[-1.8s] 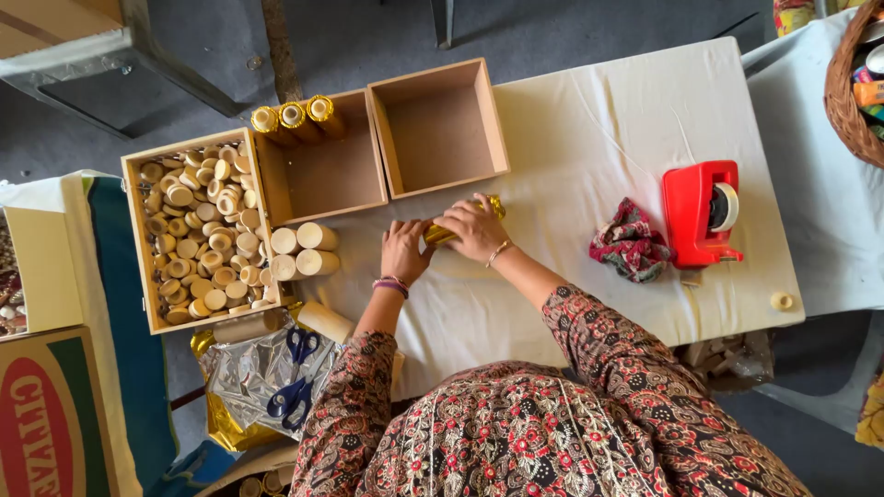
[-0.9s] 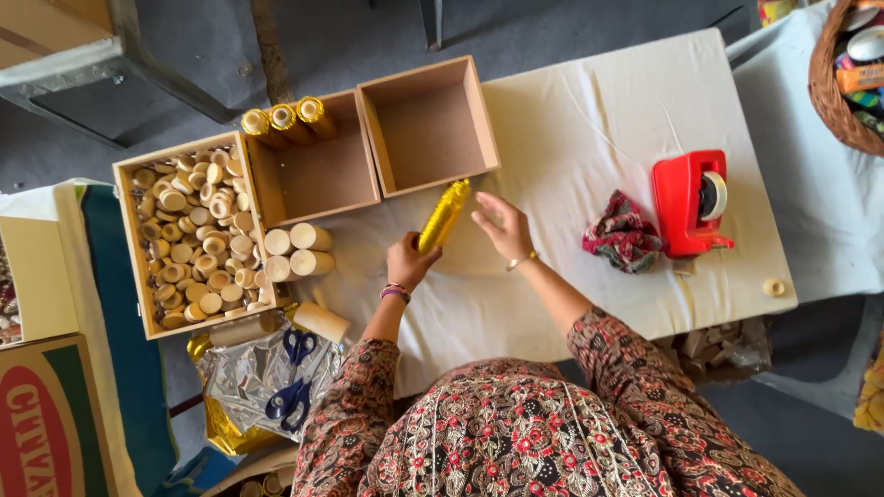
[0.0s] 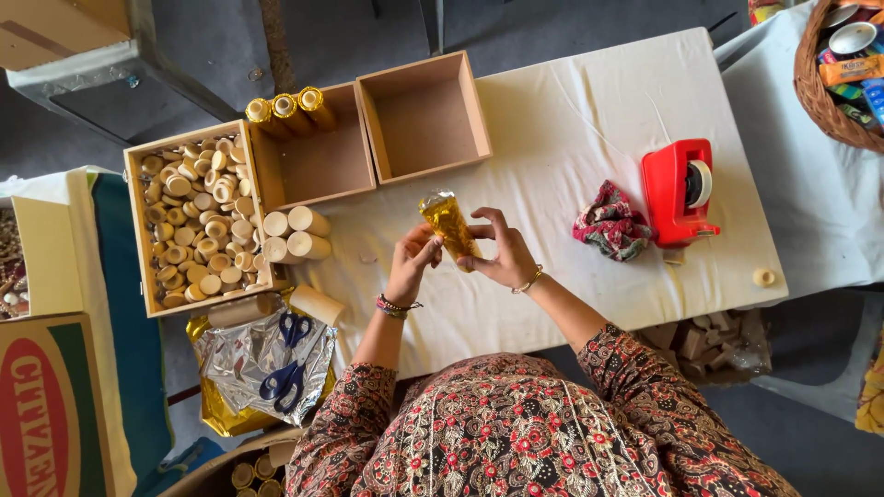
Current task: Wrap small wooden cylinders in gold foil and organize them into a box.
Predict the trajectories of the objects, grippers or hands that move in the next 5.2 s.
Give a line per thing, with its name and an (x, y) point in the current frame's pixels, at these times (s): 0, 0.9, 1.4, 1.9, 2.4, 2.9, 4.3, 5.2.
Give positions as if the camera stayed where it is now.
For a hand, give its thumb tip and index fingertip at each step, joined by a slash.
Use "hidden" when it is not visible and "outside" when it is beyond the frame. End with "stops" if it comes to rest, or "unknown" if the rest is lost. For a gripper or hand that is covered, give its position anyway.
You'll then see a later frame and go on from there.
gold foil-wrapped cylinder: (452, 231) (464, 260) (462, 262) (449, 260) (453, 249) (453, 248) (439, 253) (422, 235)
round wooden cap: hidden hidden hidden hidden hidden hidden (431, 249) (422, 223)
left hand: (439, 239)/(445, 226) (445, 248)/(446, 247) (450, 255)/(445, 250) (444, 256)/(438, 248) (238, 249)/(228, 228) (238, 246)/(221, 252) (436, 250)/(441, 231) (433, 260)/(406, 224)
right hand: (458, 262)/(476, 214) (466, 282)/(459, 247) (462, 284)/(456, 250) (453, 280)/(447, 255) (457, 270)/(459, 246) (458, 266)/(455, 230) (447, 267)/(444, 234) (426, 256)/(421, 213)

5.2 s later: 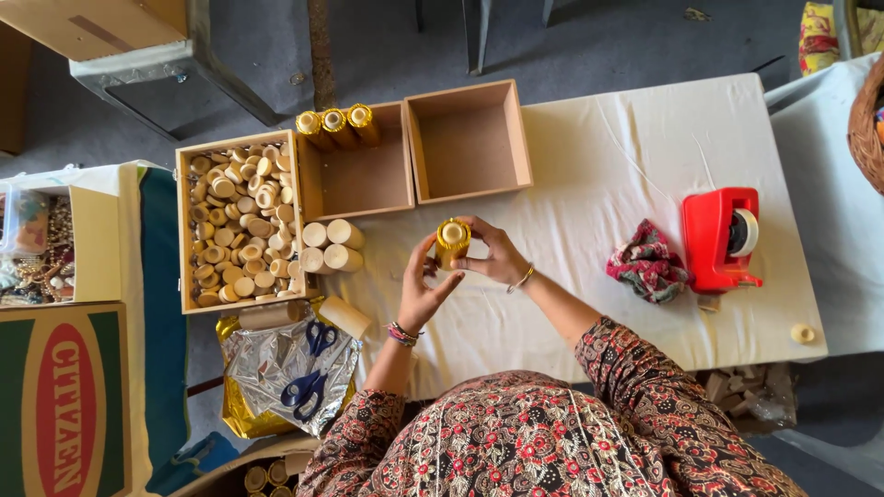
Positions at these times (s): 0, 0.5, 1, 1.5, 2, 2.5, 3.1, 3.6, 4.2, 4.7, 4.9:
gold foil-wrapped cylinder: (452, 244) (462, 300) (429, 230) (377, 144) (383, 147) (382, 134) (382, 127) (376, 120) stops
round wooden cap: (453, 233) (461, 304) (426, 222) (377, 136) (381, 141) (377, 128) (376, 120) (371, 109) stops
wooden cylinder: (344, 233) (344, 233) (344, 233) (344, 233) (344, 233) (344, 233) (344, 233) (345, 231) (477, 291) (486, 292) (485, 290)
left hand: (458, 271)/(435, 233) (445, 316)/(491, 284) (431, 268)/(442, 242) (391, 165)/(374, 148) (393, 168)/(376, 160) (391, 156)/(376, 157) (391, 153)/(380, 159) (346, 241)/(329, 212) (464, 292)/(454, 272) (290, 363)/(247, 366) (281, 361)/(263, 359)
right hand: (452, 266)/(451, 223) (496, 319)/(446, 303) (468, 238)/(449, 169) (555, 281)/(557, 248) (511, 294)/(515, 274) (504, 296)/(512, 278) (505, 298)/(514, 280) (505, 290)/(511, 274) (496, 306)/(490, 273) stops

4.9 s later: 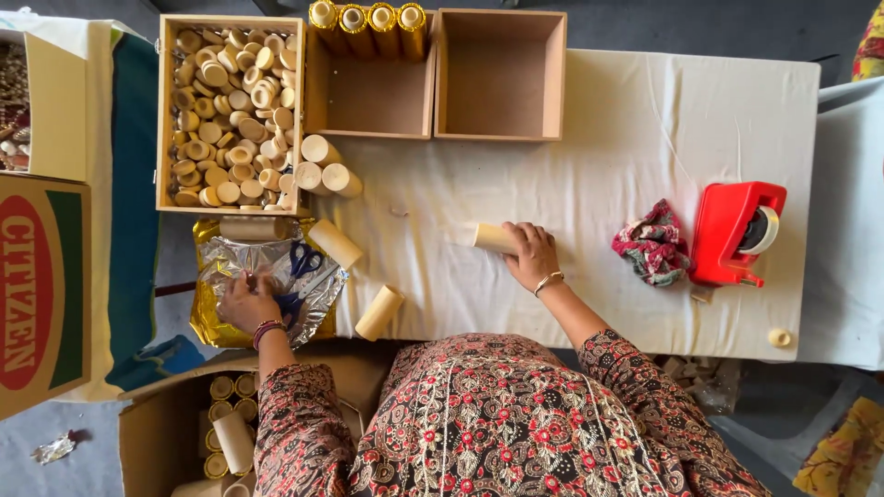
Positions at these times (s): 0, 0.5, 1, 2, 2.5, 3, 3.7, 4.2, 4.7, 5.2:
wooden cylinder: (499, 239) (499, 238) (499, 234) (503, 235) (510, 233) (514, 230) (507, 227) stops
left hand: (265, 278)/(245, 272) (243, 276)/(222, 278) (197, 394)/(164, 425) unknown

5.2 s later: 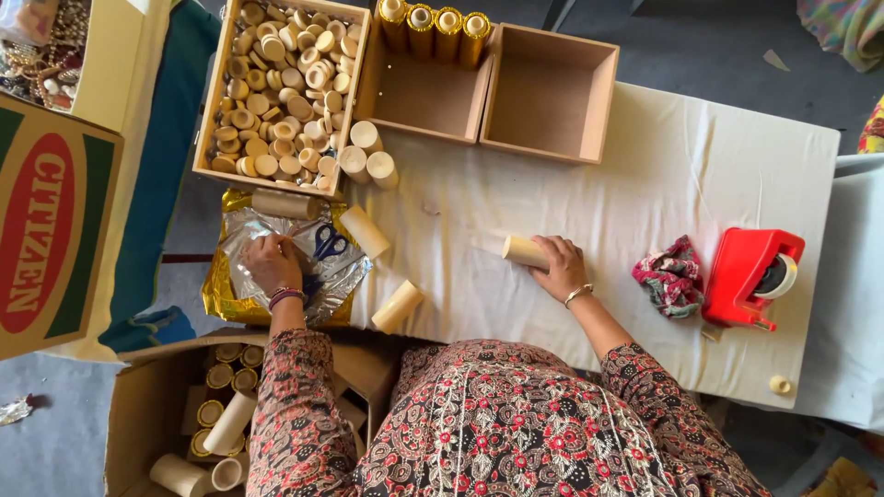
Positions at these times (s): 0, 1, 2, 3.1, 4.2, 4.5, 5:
wooden cylinder: (528, 253) (512, 250) (552, 260) (520, 243) (491, 240) (496, 238) (497, 235)
gold and silver foil sheet: (283, 258) (488, 226) (470, 239) (503, 224) (513, 214) stops
left hand: (286, 237)/(283, 242) (478, 254)/(472, 240) (455, 242)/(451, 243) (472, 265)/(460, 221) (475, 252)/(480, 249) (482, 239)/(482, 236) (486, 240)/(488, 226)
right hand: (531, 269)/(534, 238) (496, 277)/(521, 217) (551, 281)/(570, 254) (515, 267)/(529, 233) (503, 254)/(497, 225) (508, 256)/(507, 234) (509, 249)/(508, 232)

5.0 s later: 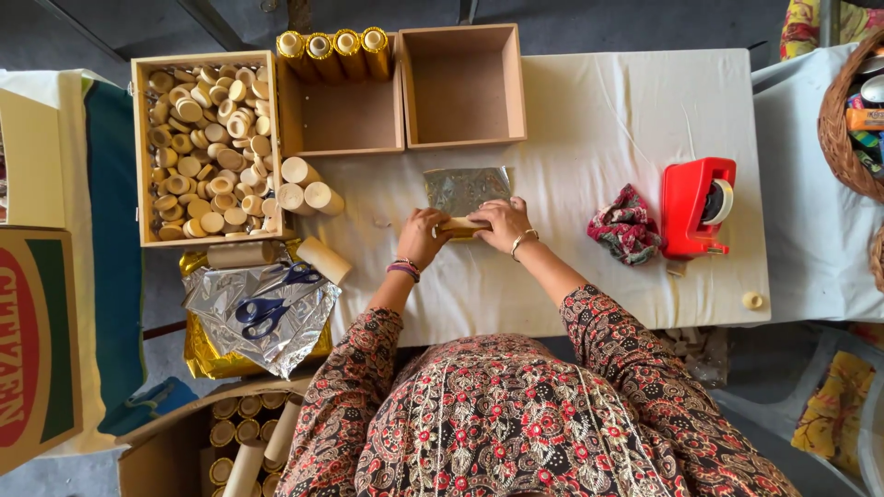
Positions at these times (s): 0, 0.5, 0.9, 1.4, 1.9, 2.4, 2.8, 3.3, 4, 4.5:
right hand: (477, 235)/(472, 219) (471, 235)/(472, 222) (537, 223)/(537, 214) (714, 245)/(719, 244) (717, 242)/(720, 242) (716, 258)/(743, 251) (709, 261)/(731, 253) (588, 264)/(587, 257) (459, 233)/(461, 229) (456, 232)/(457, 227)

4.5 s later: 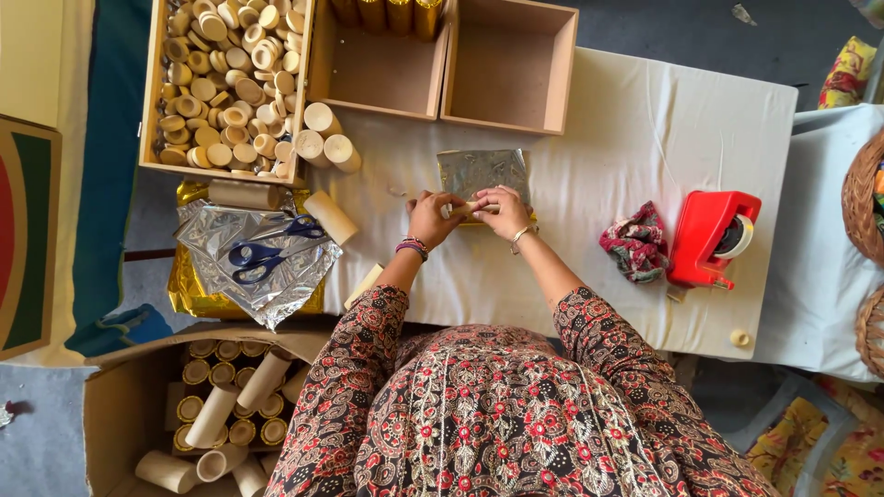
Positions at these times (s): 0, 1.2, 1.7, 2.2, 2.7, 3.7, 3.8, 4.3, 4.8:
wooden cylinder: (468, 208) (468, 213) (484, 202) (478, 185) (483, 176) (519, 168) (523, 172) (511, 203) (520, 218)
gold and silver foil sheet: (485, 182) (489, 183) (485, 180) (482, 173) (483, 176) (519, 168) (523, 172) (510, 200) (514, 212)
left hand: (466, 216)/(461, 205) (463, 218)/(462, 205) (465, 229)/(465, 201) (460, 205)/(461, 177) (459, 194)/(459, 168) (492, 198)/(501, 207) (491, 203)/(499, 212) (505, 216)/(508, 191) (505, 210)/(511, 203)
right hand: (474, 215)/(475, 209) (479, 225)/(476, 207) (476, 201)/(469, 191) (472, 188)/(471, 176) (466, 162)/(464, 160) (524, 205)/(515, 182) (523, 204)/(511, 185) (509, 226)/(532, 190) (511, 235)/(538, 199)

